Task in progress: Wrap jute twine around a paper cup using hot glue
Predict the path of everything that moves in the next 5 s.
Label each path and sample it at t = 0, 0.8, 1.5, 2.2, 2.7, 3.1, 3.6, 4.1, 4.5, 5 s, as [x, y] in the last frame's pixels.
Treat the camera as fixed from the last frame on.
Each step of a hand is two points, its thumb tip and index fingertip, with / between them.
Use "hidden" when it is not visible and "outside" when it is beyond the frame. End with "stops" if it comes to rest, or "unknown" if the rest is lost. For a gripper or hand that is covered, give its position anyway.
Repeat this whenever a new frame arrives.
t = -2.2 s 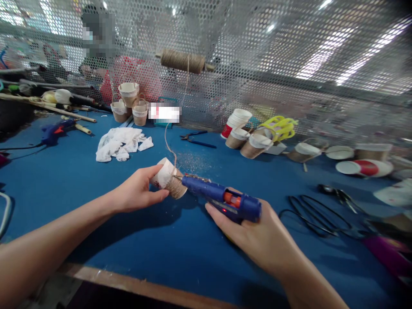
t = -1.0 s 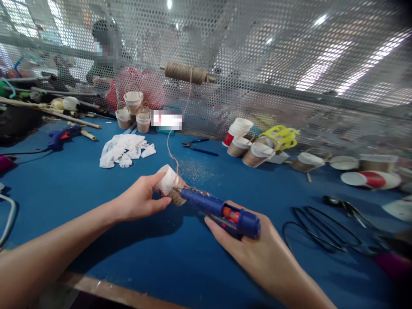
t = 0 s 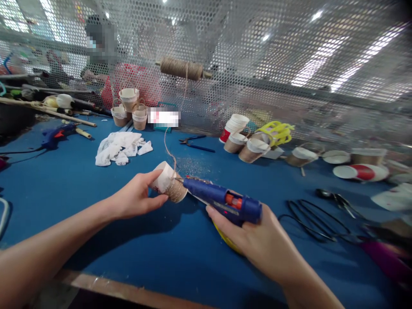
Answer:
white paper cup wrapped in twine: [170, 182] [170, 183] [170, 182] [169, 181] [169, 181] [173, 188] [175, 193] [175, 193] [177, 196] [178, 198]
blue hot glue gun: [225, 200] [226, 202] [228, 199] [225, 166] [208, 169] [215, 175] stops
jute twine strand: [165, 143] [165, 143] [165, 143] [165, 143] [165, 143] [175, 146] [186, 147] [188, 147] [188, 149] [185, 149]
left hand: [168, 196]/[175, 183] [168, 196]/[176, 181] [168, 197]/[175, 181] [164, 194]/[171, 182] [165, 194]/[171, 181] [167, 202]/[173, 190] [169, 206]/[176, 191] [170, 208]/[175, 194] [171, 211]/[177, 196] [170, 213]/[178, 199]
right hand: [210, 209]/[211, 214] [209, 210]/[211, 216] [209, 208]/[210, 210] [217, 176]/[222, 184] [209, 166]/[209, 167] [178, 164]/[179, 170] [191, 171]/[195, 174] [194, 173]/[198, 177] [191, 173]/[194, 177] [187, 175]/[190, 181]

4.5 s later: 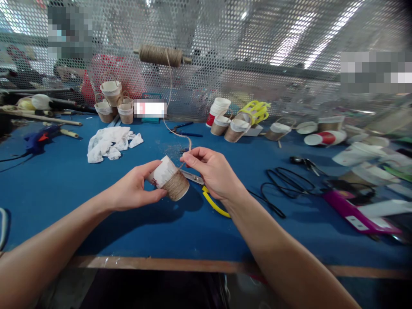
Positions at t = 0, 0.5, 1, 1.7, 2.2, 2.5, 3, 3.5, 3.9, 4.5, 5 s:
white paper cup wrapped in twine: [171, 178] [172, 179] [171, 177] [165, 167] [161, 170] [162, 169] [160, 167] [163, 165] [163, 164] [161, 165] [159, 164]
blue hot glue gun: [203, 154] [203, 154] [203, 154] [203, 154] [203, 154] [203, 154] [203, 154] [204, 150] [208, 150] [204, 170] [201, 174]
jute twine strand: [175, 134] [173, 134] [168, 135] [156, 129] stops
left hand: [167, 191]/[171, 178] [167, 193]/[172, 180] [167, 189]/[170, 177] [164, 178]/[170, 166] [161, 160]/[162, 166] [163, 174]/[164, 166] [163, 176]/[163, 168] [162, 176]/[165, 171] [162, 177]/[166, 171] stops
right hand: [181, 155]/[184, 159] [178, 158]/[181, 163] [177, 156]/[175, 166] [174, 166]/[170, 160] [169, 181]/[167, 163] [171, 180]/[168, 162] [189, 152]/[192, 146] [205, 157]/[207, 153] [198, 165]/[198, 168] [195, 179]/[195, 180] [193, 183]/[196, 184]

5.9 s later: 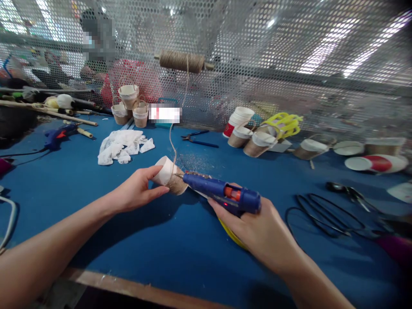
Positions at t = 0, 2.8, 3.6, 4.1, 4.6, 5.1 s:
blue hot glue gun: [225, 193] [229, 197] [235, 189] [226, 197] [232, 192] [230, 173]
right hand: [210, 198]/[213, 201] [216, 204]/[220, 214] [218, 196]/[229, 205] [212, 207]/[221, 216] [219, 198]/[219, 206] [218, 185]/[227, 195]

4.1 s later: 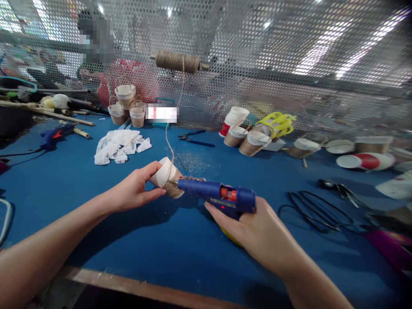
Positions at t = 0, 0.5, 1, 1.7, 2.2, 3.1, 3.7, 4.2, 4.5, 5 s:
white paper cup wrapped in twine: [168, 178] [169, 178] [170, 179] [169, 175] [171, 181] [179, 194] [179, 194] [176, 187] [172, 184] [171, 182]
blue hot glue gun: [220, 194] [226, 189] [224, 171] [207, 162] hidden hidden [213, 170] stops
jute twine strand: [167, 137] [167, 137] [167, 137] [167, 137] [178, 134] [192, 135] [188, 136] [175, 140] [173, 141] [169, 139]
left hand: [166, 190]/[170, 180] [166, 190]/[170, 179] [166, 191]/[168, 182] [164, 187]/[168, 178] [167, 192]/[168, 183] [173, 208]/[173, 197] [172, 208]/[174, 196] [172, 201]/[173, 189] [172, 197]/[174, 183] [173, 192]/[173, 182]
right hand: [207, 204]/[216, 213] [213, 195]/[214, 203] [213, 182]/[221, 192] [208, 159]/[216, 169] [179, 154]/[183, 161] [193, 165]/[196, 173] [187, 170]/[191, 179] [187, 172]/[180, 180] [176, 191]/[175, 176] [170, 198]/[174, 172]

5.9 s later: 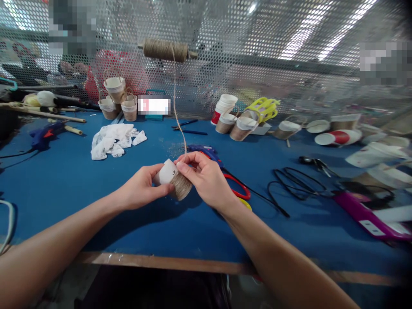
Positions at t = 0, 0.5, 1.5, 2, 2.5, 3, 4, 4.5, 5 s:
white paper cup wrapped in twine: [174, 179] [174, 178] [173, 179] [176, 175] [185, 166] [175, 176] stops
jute twine strand: [180, 129] [179, 130] [180, 131] [180, 130] [180, 128] [181, 126] [178, 129] [178, 129] [170, 131]
left hand: [176, 187]/[176, 180] [178, 188]/[176, 179] [166, 166]/[169, 171] [157, 156]/[159, 163] [154, 153]/[148, 156] [155, 150]/[155, 160] [178, 190]/[176, 183] [179, 191]/[177, 181] [175, 179]/[175, 179]
right hand: [178, 163]/[180, 165] [178, 163]/[181, 167] [179, 162]/[182, 166] [183, 157]/[186, 163] [188, 153]/[184, 156] [183, 159]/[186, 162] [177, 169]/[180, 172] [175, 169]/[178, 172] [179, 165]/[180, 167]

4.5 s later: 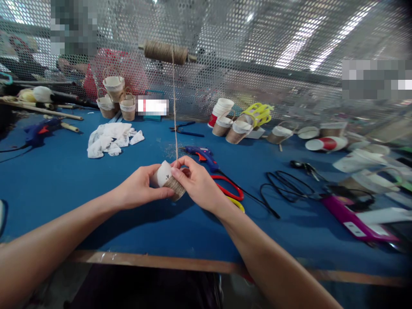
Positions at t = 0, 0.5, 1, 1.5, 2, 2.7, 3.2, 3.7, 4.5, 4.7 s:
white paper cup wrapped in twine: [170, 179] [170, 177] [169, 173] [169, 174] [168, 175] [167, 168] [167, 168] [171, 168] [167, 169] [166, 168]
blue hot glue gun: [203, 154] [203, 154] [203, 154] [203, 154] [203, 154] [203, 154] [200, 152] [209, 136] [212, 166] [211, 168]
jute twine strand: [176, 129] [168, 131] [169, 131] [170, 131] [168, 130] [166, 127] stops
left hand: [175, 190]/[173, 181] [171, 179]/[171, 178] [170, 177]/[169, 178] [169, 179]/[167, 180] [170, 175]/[168, 177] [166, 170]/[168, 170] [166, 171]/[167, 171] [167, 174]/[167, 177] [166, 172]/[164, 176] [166, 171]/[167, 173]
right hand: [171, 169]/[174, 171] [176, 164]/[176, 166] [177, 173]/[178, 178] [176, 174]/[179, 182] [177, 167]/[181, 175] [189, 177]/[198, 181] [202, 162]/[202, 162] [208, 154]/[210, 147] [199, 180]/[211, 191] [199, 183]/[216, 194]

